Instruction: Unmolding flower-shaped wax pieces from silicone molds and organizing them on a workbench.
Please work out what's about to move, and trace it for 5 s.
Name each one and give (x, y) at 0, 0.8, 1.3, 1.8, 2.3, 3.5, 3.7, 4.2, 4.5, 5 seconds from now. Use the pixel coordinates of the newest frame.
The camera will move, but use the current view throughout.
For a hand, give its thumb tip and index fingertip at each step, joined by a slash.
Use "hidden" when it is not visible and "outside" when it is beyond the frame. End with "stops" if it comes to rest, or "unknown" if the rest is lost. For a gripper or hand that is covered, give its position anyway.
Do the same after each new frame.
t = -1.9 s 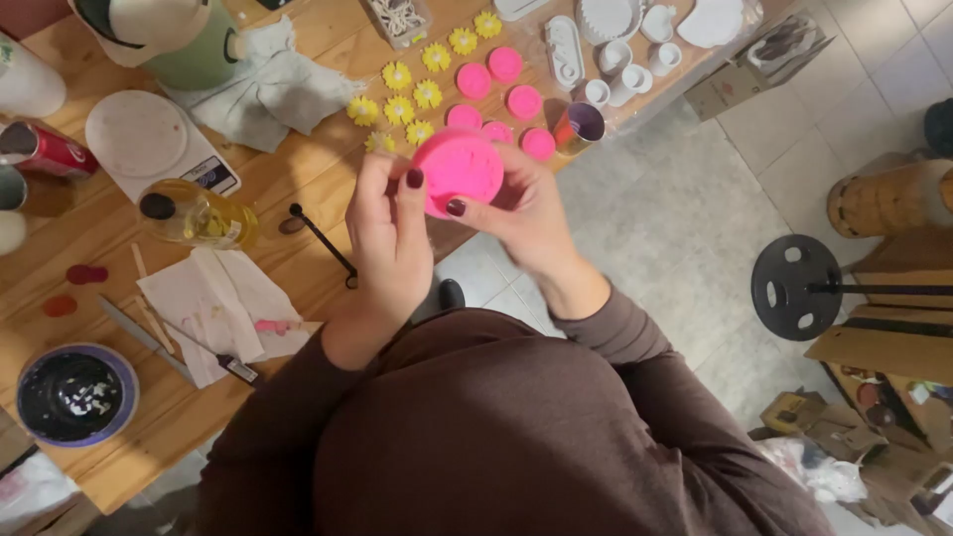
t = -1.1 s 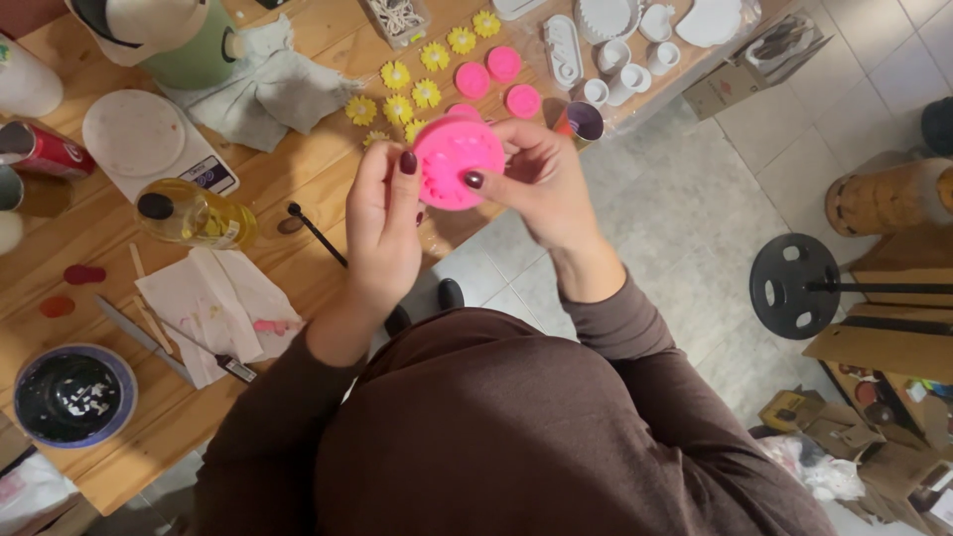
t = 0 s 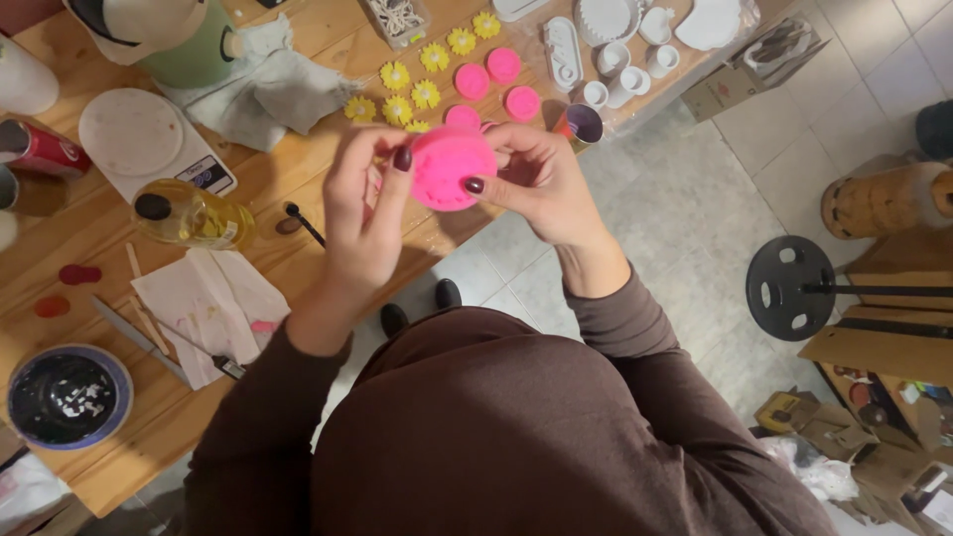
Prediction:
pink silicone mold: (451, 168) (452, 157) (448, 207) (451, 167) (460, 191) (462, 191) (455, 182) (425, 187) (386, 177) (427, 209)
left hand: (407, 155)/(409, 142) (402, 154)/(407, 165) (413, 161)/(433, 162) (411, 164)/(415, 155) (409, 151)/(431, 154) (444, 191)/(438, 167) (430, 171)/(424, 162) (381, 192)/(388, 182) (358, 205)/(348, 187) (373, 189)/(390, 177)
right hand: (473, 189)/(469, 155) (467, 185)/(458, 146) (477, 231)/(460, 196) (460, 186)/(453, 147) (479, 216)/(462, 172) (487, 199)/(471, 172) (467, 200)/(462, 155) (449, 195)/(431, 157) (412, 194)/(397, 165) (463, 220)/(435, 191)

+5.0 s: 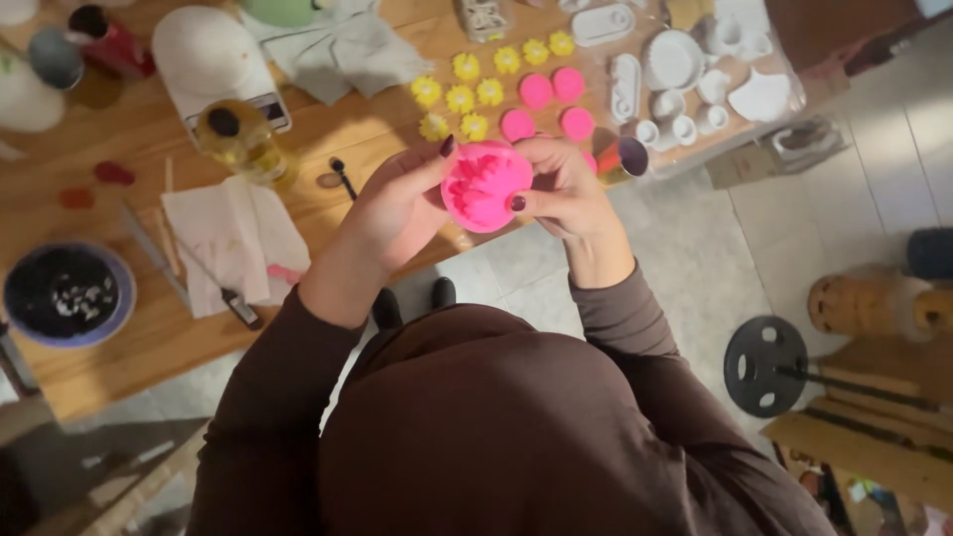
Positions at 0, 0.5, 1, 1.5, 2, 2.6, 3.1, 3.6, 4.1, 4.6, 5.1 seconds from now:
pink silicone mold: (487, 186) (507, 194) (421, 154) (371, 134) (366, 111) (363, 99) (398, 71) (477, 116) (501, 154) (516, 114) (518, 136)
left hand: (444, 153)/(462, 146) (495, 177)/(495, 172) (388, 142)/(403, 147) (344, 141)/(347, 135) (338, 120)/(342, 116) (337, 107)/(345, 103) (374, 79)/(384, 82) (442, 108)/(457, 102) (483, 124)/(495, 131) (496, 130)/(497, 121) (495, 136)/(495, 128)
right hand: (517, 205)/(497, 172) (525, 218)/(525, 188) (453, 96)/(451, 76) outside outside outside (433, 87)/(418, 73) (510, 140)/(499, 125) (534, 160)/(518, 155) (502, 156)/(544, 115) (505, 168)/(538, 136)

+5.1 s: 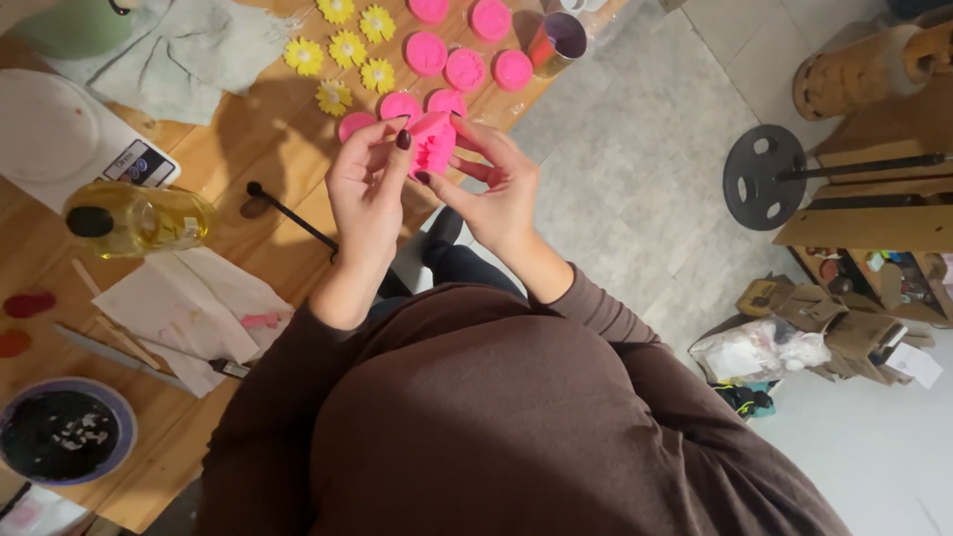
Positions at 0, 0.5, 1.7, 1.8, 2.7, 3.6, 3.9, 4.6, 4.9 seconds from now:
pink silicone mold: (429, 144) (421, 129) (395, 187) (413, 194) (404, 215) stops
pink wax flower: hidden (451, 141) (486, 121) (493, 124) (468, 246) (362, 169) (345, 190) (361, 143) (371, 136)
grey cloth: (182, 60) (182, 60) (182, 60) (182, 60) (182, 60) (182, 60) (182, 60) (160, 66) (106, 49)
left hand: (403, 142)/(398, 128) (407, 144)/(392, 123) (380, 184)/(372, 175) (395, 182)/(386, 175) (461, 229)/(465, 218) (313, 194)/(337, 191) (312, 199)/(334, 186) (264, 44)/(265, 22) (223, 50)/(217, 23)
right hand: (431, 176)/(452, 121) (444, 170)/(471, 119) (523, 112)/(470, 122) (527, 117)/(477, 124) (483, 268)/(463, 203) (367, 186)/(363, 146) (352, 206)/(329, 162) (362, 167)/(359, 123) (375, 161)/(374, 118)

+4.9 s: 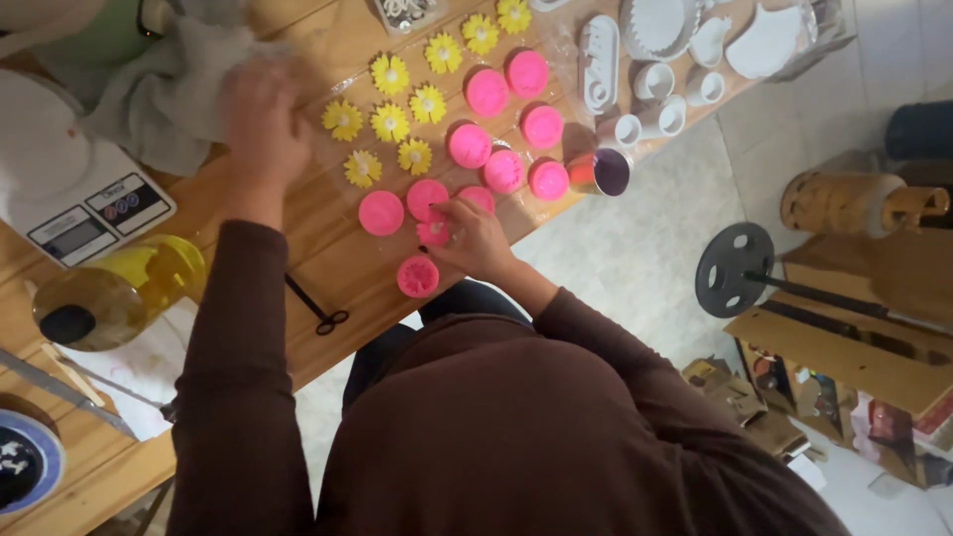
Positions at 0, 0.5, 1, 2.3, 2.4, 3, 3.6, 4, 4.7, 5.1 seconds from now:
pink wax flower: (433, 231) (431, 236) (430, 233) (393, 126) (382, 134) stops
pink silicone mold: (381, 213) (381, 213) (381, 213) (381, 213) (381, 213) (381, 213) (381, 213) (381, 213) (462, 278) (524, 347)
yellow wax flower: (343, 121) (355, 97) stops
yellow wax flower: (362, 168) (362, 168) (360, 170) (325, 130) stops
yellow wax flower: (390, 122) (390, 122) (390, 122) (370, 160) (369, 159) (354, 161) stops
yellow wax flower: (427, 104) (427, 104) (427, 104) (427, 104) (427, 104) (429, 79) stops
yellow wax flower: (415, 156) (415, 156) (415, 156) (415, 156) (415, 156) (415, 156) (430, 134) (411, 123) stops
left hand: (296, 111)/(297, 85) (356, 116)/(355, 69) (376, 180)/(346, 156) (370, 185)/(368, 143) (370, 183)/(363, 141) (377, 178)/(355, 131) (394, 157)/(396, 112) (349, 184)/(334, 149) (444, 292)/(440, 285) (509, 372)/(500, 357)
right hand: (427, 250)/(436, 209) (426, 250)/(434, 210) (424, 249)/(431, 210) (400, 145)/(392, 102) (409, 141)/(403, 100) (443, 109)/(454, 88) (436, 154)/(445, 119) (407, 216)/(398, 182) (473, 305)/(462, 277) (532, 366)/(527, 349)

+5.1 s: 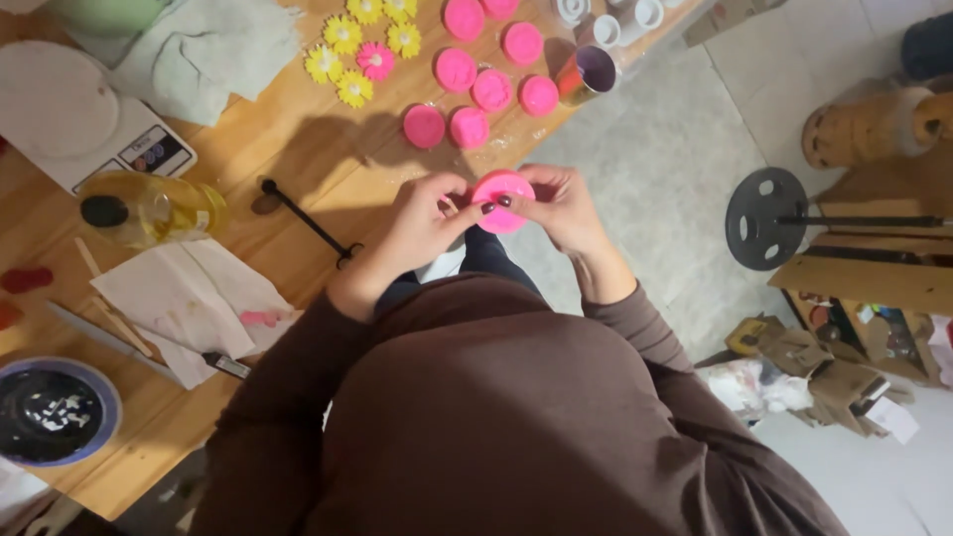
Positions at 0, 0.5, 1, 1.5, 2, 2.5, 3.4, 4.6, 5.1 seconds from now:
pink silicone mold: (503, 201) (493, 214) (485, 191) (485, 209) (486, 176) (491, 197) (490, 177) (487, 181) (460, 191)
left hand: (483, 210)/(475, 200) (463, 225)/(469, 213) (466, 207)/(456, 192) (452, 184)/(455, 201) (457, 172)/(449, 181) (454, 176)/(461, 192) (458, 181)/(459, 165) (449, 184)/(443, 174) (426, 199)/(413, 189)
right hand: (506, 200)/(500, 185) (501, 215)/(492, 195) (489, 196)/(484, 173) (488, 215)/(477, 187) (483, 189)/(483, 163) (495, 212)/(480, 177) (492, 184)/(492, 158) (487, 200)/(498, 165) (461, 204)/(467, 171)

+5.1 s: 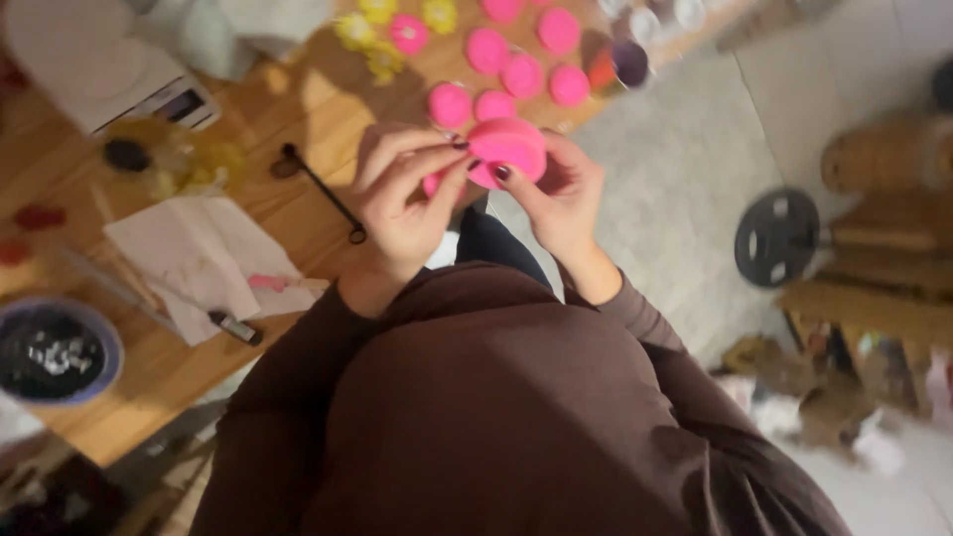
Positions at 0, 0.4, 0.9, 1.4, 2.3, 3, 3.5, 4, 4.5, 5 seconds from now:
pink silicone mold: (506, 153) (411, 104) (343, 36) (339, 37) (534, 105) (461, 157) (326, 159) (416, 173) (494, 199) (626, 189)
dark metal can with spout: hidden hidden outside outside (410, 163) (368, 225) (18, 289) outside hidden hidden
left hand: (471, 158)/(461, 143) (168, 206)/(145, 195) outside outside (387, 223)/(394, 205) (364, 269)/(371, 260) (35, 346)/(24, 348) outside (182, 256)/(174, 257) (543, 115)/(500, 33)
right hand: (500, 172)/(511, 138) (411, 113)/(409, 83) (344, 40)/(340, 12) (341, 47)/(337, 24) (549, 117)/(525, 101) (483, 161)/(455, 151) (343, 157)/(321, 160) (427, 177)/(418, 167) (502, 205)/(492, 188) (640, 194)/(625, 178)

